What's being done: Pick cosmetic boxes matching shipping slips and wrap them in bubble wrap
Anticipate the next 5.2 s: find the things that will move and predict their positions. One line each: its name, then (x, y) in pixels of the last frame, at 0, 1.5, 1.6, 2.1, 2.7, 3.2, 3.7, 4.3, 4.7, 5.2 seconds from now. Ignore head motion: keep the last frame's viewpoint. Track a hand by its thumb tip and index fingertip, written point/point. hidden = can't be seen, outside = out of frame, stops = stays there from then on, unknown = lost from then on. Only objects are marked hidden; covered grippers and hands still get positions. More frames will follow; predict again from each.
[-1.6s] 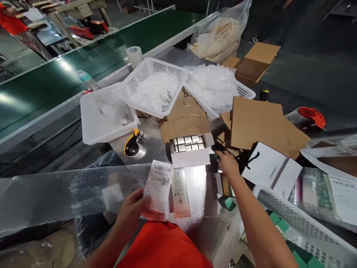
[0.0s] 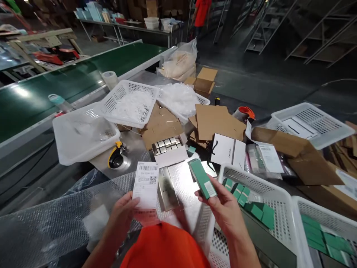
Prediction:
white shipping slip: (146, 190) (142, 190) (142, 190) (139, 189) (136, 185) (145, 184) (145, 187) (149, 188) (150, 187) (142, 189)
long narrow green box: (202, 179) (181, 170) (181, 169) (165, 144) (158, 146) stops
left hand: (142, 196)/(144, 193) (137, 198)/(138, 197) (137, 197)/(137, 198) (134, 195)/(135, 196) (131, 194)/(131, 197) (137, 200)/(135, 202) (137, 205)/(138, 203) (141, 205)/(141, 203) (142, 204)/(142, 203) (136, 201)/(136, 200)
right hand: (209, 196)/(206, 176) (176, 172)/(184, 174) (176, 169)/(185, 173) (166, 146)/(165, 145) (167, 151)/(169, 151) (144, 200)/(145, 192) (145, 204)/(147, 193) (148, 203)/(150, 195) (148, 202)/(150, 194) (147, 202)/(147, 201)

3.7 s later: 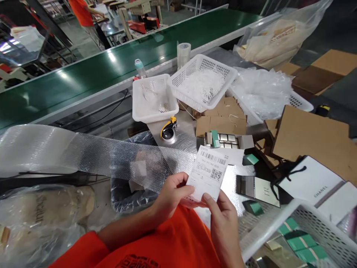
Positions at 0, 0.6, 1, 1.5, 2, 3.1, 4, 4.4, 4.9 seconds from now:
white shipping slip: (206, 176) (210, 178) (210, 179) (201, 176) (185, 164) (185, 166) (203, 172) (203, 174) (204, 175)
left hand: (196, 188)/(196, 185) (200, 190)/(199, 187) (201, 190)/(199, 188) (194, 183)/(192, 181) (182, 167)/(180, 165) (181, 168)/(178, 168) (194, 181)/(191, 181) (195, 186)/(193, 185) (195, 187)/(192, 186)
right hand: (205, 192)/(203, 181) (208, 193)/(204, 184) (208, 193)/(205, 184) (205, 191)/(201, 189) (222, 209)/(220, 205) (203, 178)/(207, 170) (204, 183)/(201, 187) (204, 186)/(201, 190) (204, 187)/(201, 188)

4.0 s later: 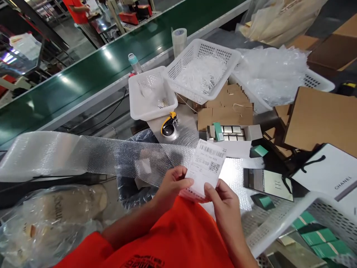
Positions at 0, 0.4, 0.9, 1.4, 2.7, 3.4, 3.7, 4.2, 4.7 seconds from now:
white shipping slip: (204, 170) (205, 173) (206, 174) (209, 173) (209, 175) (210, 175) (206, 173) (197, 168) (209, 176)
small square green box: (259, 151) (259, 151) (259, 151) (259, 151) (259, 151) (259, 151) (259, 151) (269, 153) (292, 222)
left hand: (195, 180)/(192, 180) (196, 186)/(194, 184) (196, 187)/(193, 186) (198, 187)/(198, 185) (200, 183)/(196, 183) (202, 182)/(198, 182) (199, 180)/(195, 182) (192, 178)/(189, 178) (203, 183)/(200, 183)
right hand: (206, 182)/(203, 186) (206, 186)/(204, 189) (206, 187)/(203, 187) (209, 187)/(204, 187) (241, 201)/(252, 199) (256, 202)/(268, 195) (248, 189)/(248, 187) (270, 157)/(272, 150) (300, 217)/(283, 207)

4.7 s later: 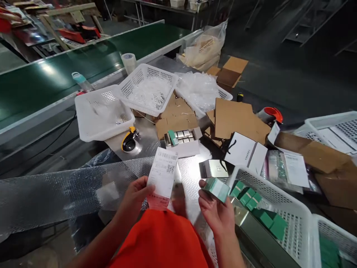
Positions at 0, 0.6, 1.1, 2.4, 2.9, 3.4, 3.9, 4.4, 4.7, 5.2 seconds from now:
white shipping slip: (162, 177) (156, 179) (157, 177) (154, 178) (154, 181) (156, 180) (157, 178) (158, 176) (159, 175) (164, 175)
small square green box: (216, 190) (202, 199) (205, 153) stops
square metallic HR box: (215, 168) (215, 168) (215, 168) (218, 195) (203, 210) (206, 181) (208, 166) (204, 165) (202, 169) (202, 169)
left hand: (157, 185)/(156, 186) (152, 189)/(154, 185) (153, 187)/(152, 189) (149, 187)/(151, 185) (148, 192)/(148, 193) (149, 192)/(150, 191) (150, 189)/(149, 190) unknown
right hand: (219, 184)/(212, 182) (206, 182)/(195, 184) (208, 156)/(207, 150) (235, 188)/(220, 178) (216, 191)/(202, 174) unknown

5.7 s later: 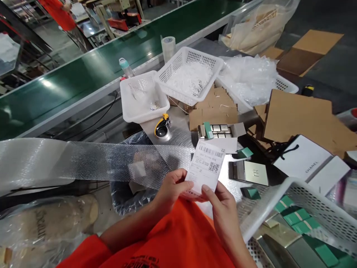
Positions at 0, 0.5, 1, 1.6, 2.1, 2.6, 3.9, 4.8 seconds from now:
white shipping slip: (205, 169) (206, 171) (207, 171) (207, 172) (207, 172) (209, 171) (199, 169) (197, 171)
small square green box: (245, 153) (245, 153) (245, 153) (245, 153) (245, 153) (245, 153) (265, 194) (263, 173)
right hand: (204, 184)/(200, 177) (206, 183)/(203, 178) (206, 184)/(202, 178) (206, 184)/(203, 179) (207, 185)/(203, 180) (208, 183)/(204, 181) (258, 192)/(254, 179) (279, 173)/(268, 167)

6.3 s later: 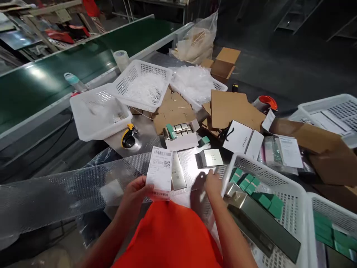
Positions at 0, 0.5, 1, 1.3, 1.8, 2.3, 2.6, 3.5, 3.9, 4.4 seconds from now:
white shipping slip: (160, 173) (163, 172) (162, 172) (161, 171) (160, 170) (160, 169) (157, 170) (152, 165) (148, 171) (137, 170)
small square green box: (207, 185) (202, 197) (195, 197) (198, 179) hidden hidden hidden (215, 178) stops
left hand: (155, 183)/(155, 185) (159, 183)/(158, 184) (156, 184)/(156, 185) (156, 183)/(156, 184) (154, 182)/(153, 183) (156, 182)/(153, 184) (154, 183)/(153, 184) (148, 176)/(145, 167) (147, 176)/(142, 173) (133, 176)/(130, 173)
right hand: (203, 174)/(206, 170) (211, 203)/(200, 184) (204, 205)/(194, 182) (205, 187)/(203, 175) (211, 175)/(210, 174) (211, 173)/(211, 172) (211, 175)/(211, 171) (247, 212)/(260, 204) (252, 214)/(263, 204) (254, 214)/(266, 201)

